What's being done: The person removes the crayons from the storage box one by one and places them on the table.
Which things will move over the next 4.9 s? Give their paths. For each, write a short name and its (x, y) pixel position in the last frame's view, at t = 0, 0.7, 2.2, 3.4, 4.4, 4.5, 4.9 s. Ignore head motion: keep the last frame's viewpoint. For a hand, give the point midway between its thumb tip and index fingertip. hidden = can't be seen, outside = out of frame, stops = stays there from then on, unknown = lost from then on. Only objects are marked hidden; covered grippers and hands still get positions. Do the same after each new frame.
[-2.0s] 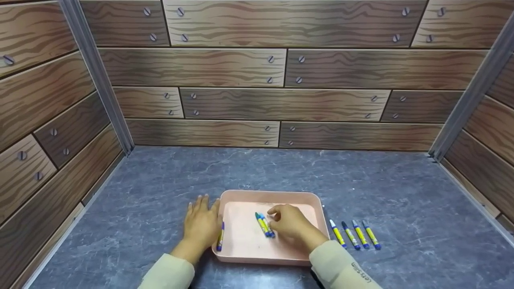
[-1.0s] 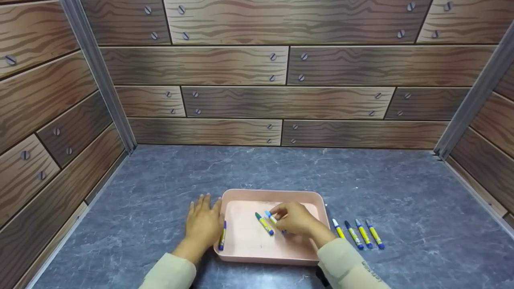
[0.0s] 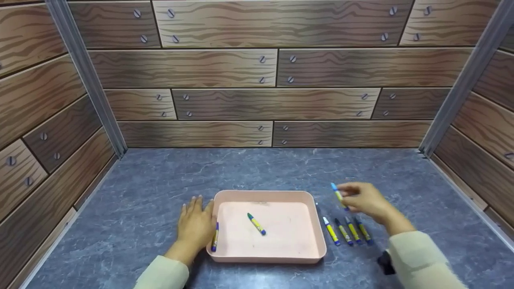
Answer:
light blue crayon with yellow wrapper: (340, 196) (369, 222) (374, 231) stops
green crayon with yellow wrapper: (256, 224) (256, 224) (256, 224) (256, 224) (255, 223) (255, 222) (261, 211)
right hand: (343, 197) (376, 224) (351, 192) (274, 210) (264, 226) (264, 225) (269, 213)

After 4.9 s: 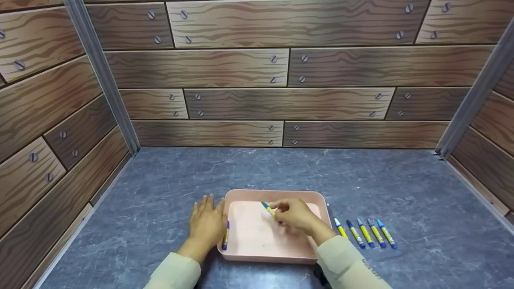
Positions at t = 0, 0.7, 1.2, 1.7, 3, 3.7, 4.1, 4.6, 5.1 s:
green crayon with yellow wrapper: (271, 211) (332, 198) (379, 209) (396, 230) (397, 234) stops
right hand: (280, 214) (337, 201) (384, 212) (404, 231) (382, 201) (324, 192) (296, 203) (264, 215) (242, 226)

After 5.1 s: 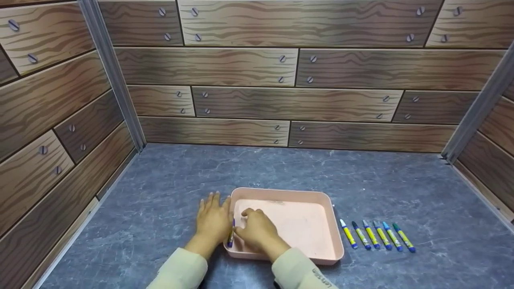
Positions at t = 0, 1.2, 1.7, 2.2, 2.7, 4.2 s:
dark blue crayon with yellow wrapper: (231, 234) (240, 233) (258, 221) (308, 199) (364, 204) (417, 239)
right hand: (248, 224) (247, 234) (264, 221) (313, 200) (366, 203) unknown

